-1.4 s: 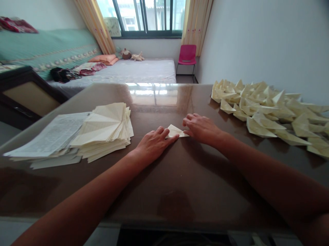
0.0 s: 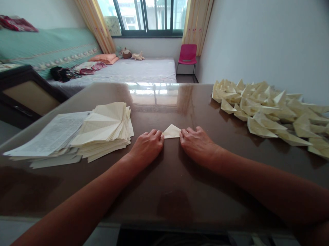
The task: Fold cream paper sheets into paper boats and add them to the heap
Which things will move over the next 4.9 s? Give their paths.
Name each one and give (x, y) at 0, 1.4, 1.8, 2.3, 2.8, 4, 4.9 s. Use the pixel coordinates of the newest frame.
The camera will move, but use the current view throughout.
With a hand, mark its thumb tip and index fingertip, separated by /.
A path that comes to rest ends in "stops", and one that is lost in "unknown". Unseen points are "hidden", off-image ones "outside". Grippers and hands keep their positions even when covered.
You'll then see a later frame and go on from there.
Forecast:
folded cream paper triangle: (172, 132) (171, 137) (171, 138) (170, 140) (168, 129) (167, 126) (167, 126)
left hand: (160, 141)/(163, 139) (167, 138)/(172, 132) (168, 138)/(168, 137) (168, 139)/(169, 138) (158, 130)/(160, 122) (157, 126)/(156, 127) (158, 126)/(155, 137)
right hand: (184, 141)/(183, 142) (175, 141)/(174, 142) (177, 138)/(173, 138) (179, 142)/(175, 144) (179, 134)/(181, 137) (178, 130)/(179, 133) (178, 130)/(179, 133)

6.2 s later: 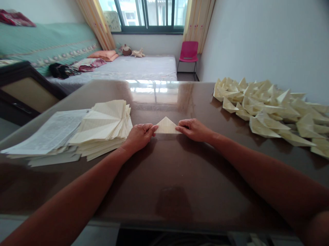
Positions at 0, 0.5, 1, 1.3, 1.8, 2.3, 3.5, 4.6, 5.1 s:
folded cream paper triangle: (166, 126) (167, 129) (168, 135) (169, 134) (170, 136) (171, 137) (168, 134) (170, 128) (168, 125)
left hand: (158, 126)/(152, 138) (161, 128)/(154, 141) (168, 139)/(162, 143) (168, 140)/(163, 141) (167, 137)/(164, 136) (163, 136)/(163, 133) (167, 134)/(166, 132) (159, 131)/(166, 120) (162, 131)/(164, 128)
right hand: (176, 129)/(184, 134) (173, 136)/(172, 122) (172, 146)/(163, 128) (171, 143)/(165, 128) (174, 137)/(166, 129) (178, 134)/(173, 130) (172, 132)/(171, 123) (177, 128)/(176, 121) (178, 120)/(176, 116)

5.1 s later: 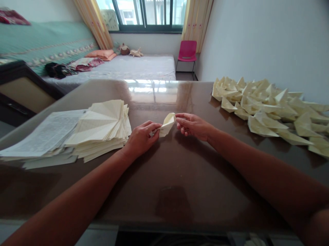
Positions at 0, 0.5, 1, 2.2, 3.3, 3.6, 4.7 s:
folded cream paper triangle: (167, 126) (172, 135) (174, 131) (174, 132) (176, 134) (176, 133) (169, 137)
left hand: (160, 131)/(163, 128) (166, 137)/(168, 136) (164, 141)/(165, 136) (166, 141)/(166, 134) (164, 140)/(164, 142) (164, 133)/(163, 136) (166, 141)/(168, 140)
right hand: (176, 120)/(174, 116) (172, 133)/(178, 135) (173, 130)/(180, 132) (173, 132)/(176, 132) (173, 134)/(176, 132) (174, 133)/(176, 131) (169, 138)/(172, 138)

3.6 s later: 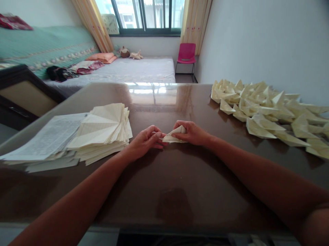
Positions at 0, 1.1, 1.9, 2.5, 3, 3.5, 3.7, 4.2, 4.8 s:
folded cream paper triangle: (176, 135) (169, 139) (172, 136) (169, 128) (177, 126) (171, 126) (169, 122) (167, 120) (166, 120)
left hand: (164, 136)/(163, 138) (167, 143)/(168, 142) (165, 137)/(167, 137) (161, 129)/(159, 133) (167, 128)/(169, 123) (164, 126)/(165, 128) (162, 123)/(162, 125) (160, 122)/(159, 121) (158, 123)/(158, 121)
right hand: (174, 135)/(176, 134) (169, 140)/(172, 141) (168, 137)/(168, 131) (176, 119)/(173, 129) (177, 121)/(178, 124) (180, 115)/(173, 125) (183, 113)/(173, 123) (182, 120)/(175, 121) (179, 120)/(178, 118)

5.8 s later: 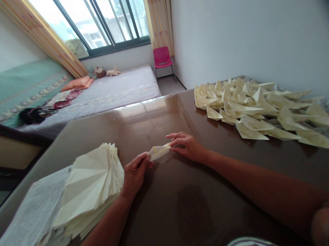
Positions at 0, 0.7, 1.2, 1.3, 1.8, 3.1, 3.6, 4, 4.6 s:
folded cream paper triangle: (159, 152) (161, 149) (158, 153) (158, 158) (164, 158) (159, 158) (158, 157) stops
left hand: (151, 158)/(149, 153) (149, 158)/(148, 153) (155, 159)/(153, 150) (158, 161)/(155, 148) (161, 161)/(162, 153) (169, 170)/(172, 166) (168, 168)/(171, 159) stops
right hand: (171, 150)/(170, 149) (171, 150)/(168, 139) (170, 153)/(170, 151) (170, 158)/(169, 156) (171, 158)/(170, 154) (170, 160)/(172, 161) (171, 158)/(172, 155) (171, 159)/(172, 155) (172, 160)/(173, 161)

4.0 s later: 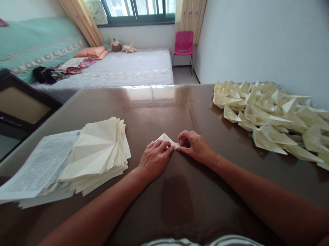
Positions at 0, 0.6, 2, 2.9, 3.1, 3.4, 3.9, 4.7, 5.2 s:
left hand: (172, 153)/(176, 147) (171, 153)/(176, 148) (147, 151)/(153, 149) (153, 147)/(155, 145) (154, 145)/(152, 144) (154, 143)/(150, 143) (155, 141)/(154, 141) (156, 142)/(151, 144) (155, 142)/(152, 143)
right hand: (177, 148)/(179, 144) (178, 149)/(178, 150) (183, 155)/(175, 148) (180, 144)/(180, 146) (181, 142)/(181, 144) (181, 142)/(182, 145) (181, 142)/(181, 145) (182, 138)/(181, 133) (180, 144)/(178, 139)

